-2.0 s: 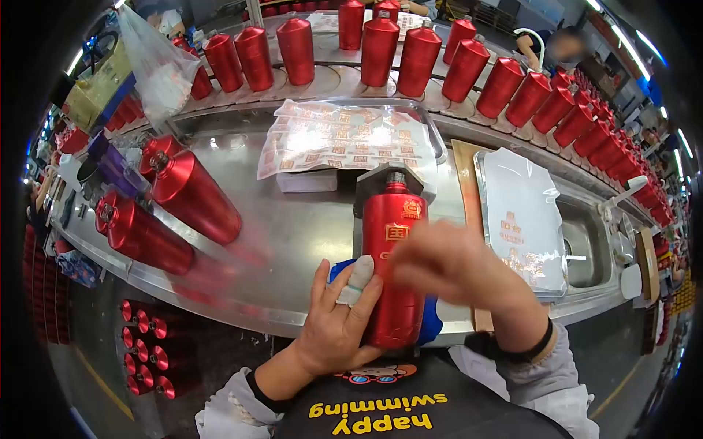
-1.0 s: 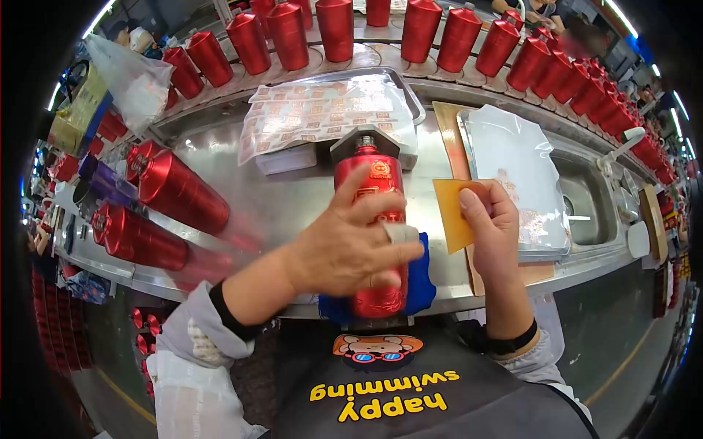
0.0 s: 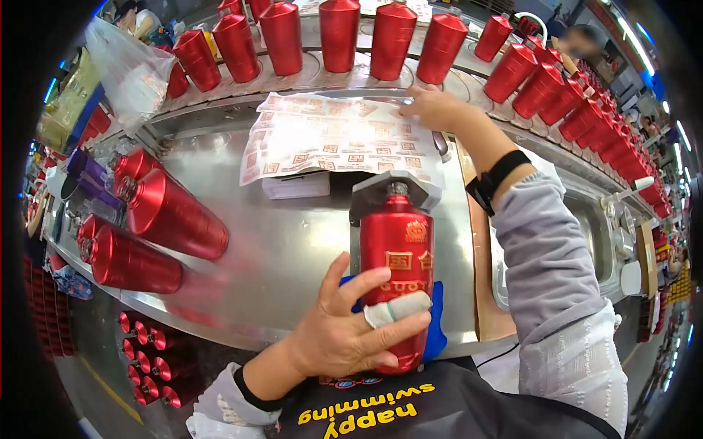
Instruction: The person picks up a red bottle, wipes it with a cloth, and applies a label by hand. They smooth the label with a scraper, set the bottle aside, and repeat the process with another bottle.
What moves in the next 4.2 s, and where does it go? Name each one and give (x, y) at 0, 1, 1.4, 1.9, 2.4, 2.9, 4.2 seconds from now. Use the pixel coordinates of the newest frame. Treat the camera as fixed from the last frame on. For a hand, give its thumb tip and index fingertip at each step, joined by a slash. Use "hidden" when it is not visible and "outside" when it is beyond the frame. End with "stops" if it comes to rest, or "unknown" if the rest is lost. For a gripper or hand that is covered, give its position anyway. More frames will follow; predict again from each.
red bottle with gold lettering: (395, 280) (377, 288) (408, 327) (402, 296) (399, 288) (402, 296) (410, 295)
small clear label with gold seal: hidden (397, 159) (435, 305) (488, 259) (512, 235) (489, 283) (499, 291)
left hand: (403, 365)/(417, 320) (359, 249)/(361, 227) (420, 303)/(416, 288) (397, 289)/(374, 230) (413, 372)/(426, 316) (381, 325)/(399, 265) (433, 342)/(434, 301)
right hand: (423, 118)/(404, 118) (416, 149)/(418, 153) (463, 297)/(467, 276) (513, 186)/(519, 187) (513, 212)/(519, 209) (500, 287)/(504, 284) (507, 297)/(512, 296)

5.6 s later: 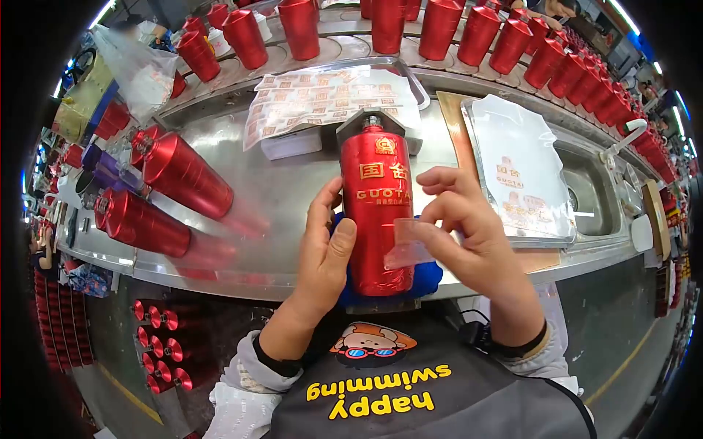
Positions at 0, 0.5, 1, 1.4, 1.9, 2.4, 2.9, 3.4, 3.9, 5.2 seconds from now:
small clear label with gold seal: (406, 241) (393, 238) stops
left hand: (350, 220)/(341, 180) (391, 249)/(342, 185) (393, 238)/(343, 178) (401, 238)/(344, 176) (405, 244)/(344, 177) (400, 243)/(342, 178) (397, 246)/(344, 179) (393, 228)/(345, 175) (399, 220)/(349, 174) (403, 239)/(345, 175)
right hand: (421, 230)/(427, 228) (406, 235)/(414, 228) (405, 255)/(419, 229) (405, 259)/(419, 229) (403, 267)/(419, 230) (403, 262)/(419, 229) (404, 266)/(419, 228) (406, 263)/(419, 230) (410, 254)/(419, 229) (409, 250)/(420, 226)

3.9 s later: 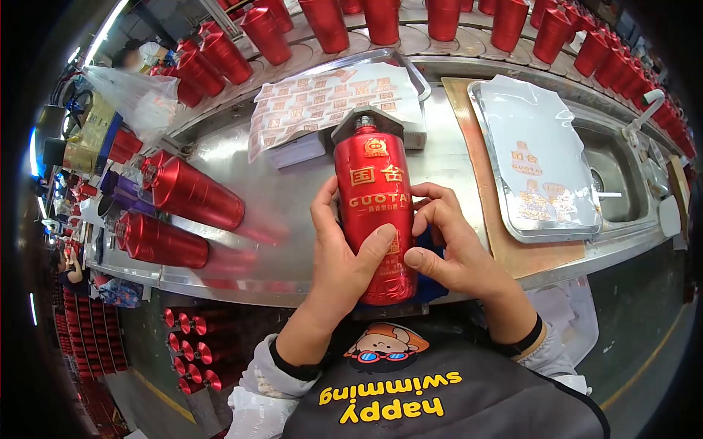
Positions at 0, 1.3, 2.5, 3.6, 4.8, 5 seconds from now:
left hand: (390, 225)/(340, 180) (395, 246)/(335, 181) (388, 249)/(337, 187) unknown
right hand: (405, 260)/(418, 232) (405, 256)/(419, 228) (403, 263)/(420, 231) (389, 248)/(420, 225) (401, 260)/(419, 224) (433, 226)/(442, 194)

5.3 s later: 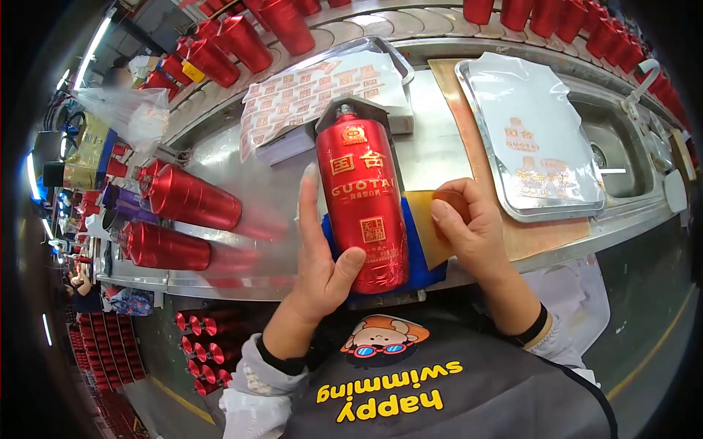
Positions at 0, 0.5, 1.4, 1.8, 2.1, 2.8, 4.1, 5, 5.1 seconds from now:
yellow scraper card: (428, 227) (418, 213) (447, 246) (413, 192) (561, 139) hidden hidden (422, 173) (427, 175)
left hand: (366, 252)/(324, 180) (392, 308)/(398, 266) (382, 299)/(397, 254) (353, 210)/(364, 159) (156, 224)/(167, 130) (433, 271)/(449, 214) (143, 413)/(136, 270) (358, 194)/(369, 140) (358, 170)/(371, 127)
right hand: (434, 202)/(436, 197) (415, 222)/(419, 209) (447, 234)/(449, 226) (414, 176)/(415, 167) (580, 141)/(563, 108) unknown

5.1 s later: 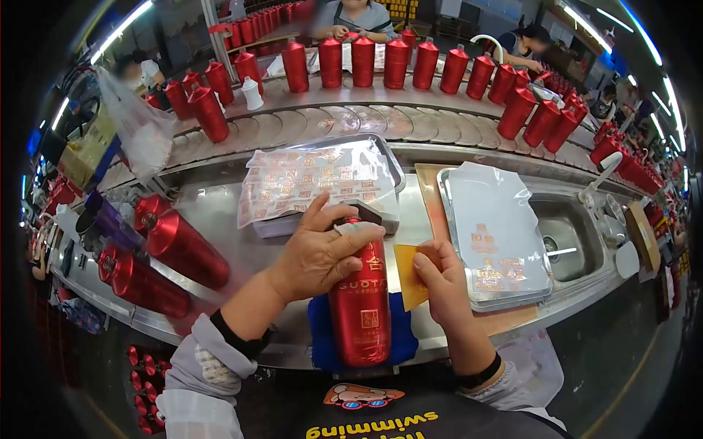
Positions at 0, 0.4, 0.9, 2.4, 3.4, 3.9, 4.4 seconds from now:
red bottle with gold lettering: (359, 294) (357, 293) (355, 290) (191, 379) stops
yellow scraper card: (411, 275) (403, 266) hidden (308, 340) hidden hidden hidden
plain red embossed bottle: hidden hidden hidden hidden (304, 97) (344, 94) (360, 290)
left hand: (367, 271)/(376, 235) (353, 286)/(357, 239) (316, 236)/(326, 233) (187, 375)/(181, 380) (228, 307)/(228, 295) (232, 281)/(232, 270) (307, 240)/(367, 207)
right hand: (416, 255)/(417, 249) (398, 259)/(399, 250) (370, 343)/(364, 335) (306, 336)/(308, 326) (333, 65)/(323, 55) (345, 63)/(358, 61) (365, 174)/(362, 183)

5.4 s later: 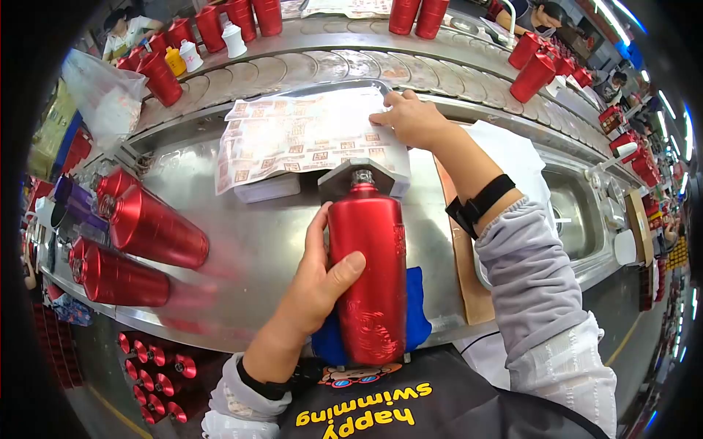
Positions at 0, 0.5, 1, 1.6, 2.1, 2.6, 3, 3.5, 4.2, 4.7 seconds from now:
plain red embossed bottle: (369, 272) (367, 270) (366, 273) (367, 272) (369, 273) (372, 281) (381, 288) (372, 275) (369, 290) (369, 283)
small clear label with gold seal: hidden hidden hidden hidden (472, 192) (394, 310) (406, 302) (394, 312) (379, 325) (375, 310)
left hand: (358, 252)/(330, 205) (355, 243)/(335, 205) (366, 331)/(317, 240) (384, 349)/(334, 275) (389, 352)/(333, 274) (381, 362)/(346, 279) (391, 307)/(389, 299) (361, 289)/(330, 225) (362, 325)/(325, 257) (375, 315)/(328, 251)
right hand: (395, 127)/(378, 124) (398, 106)/(402, 100) (447, 114)/(455, 118) (492, 166)/(498, 167) (473, 197)/(480, 194) (408, 323)/(414, 313) (420, 313)/(424, 303) (477, 160)/(483, 158) (385, 327)/(399, 320) (395, 312)/(404, 299)

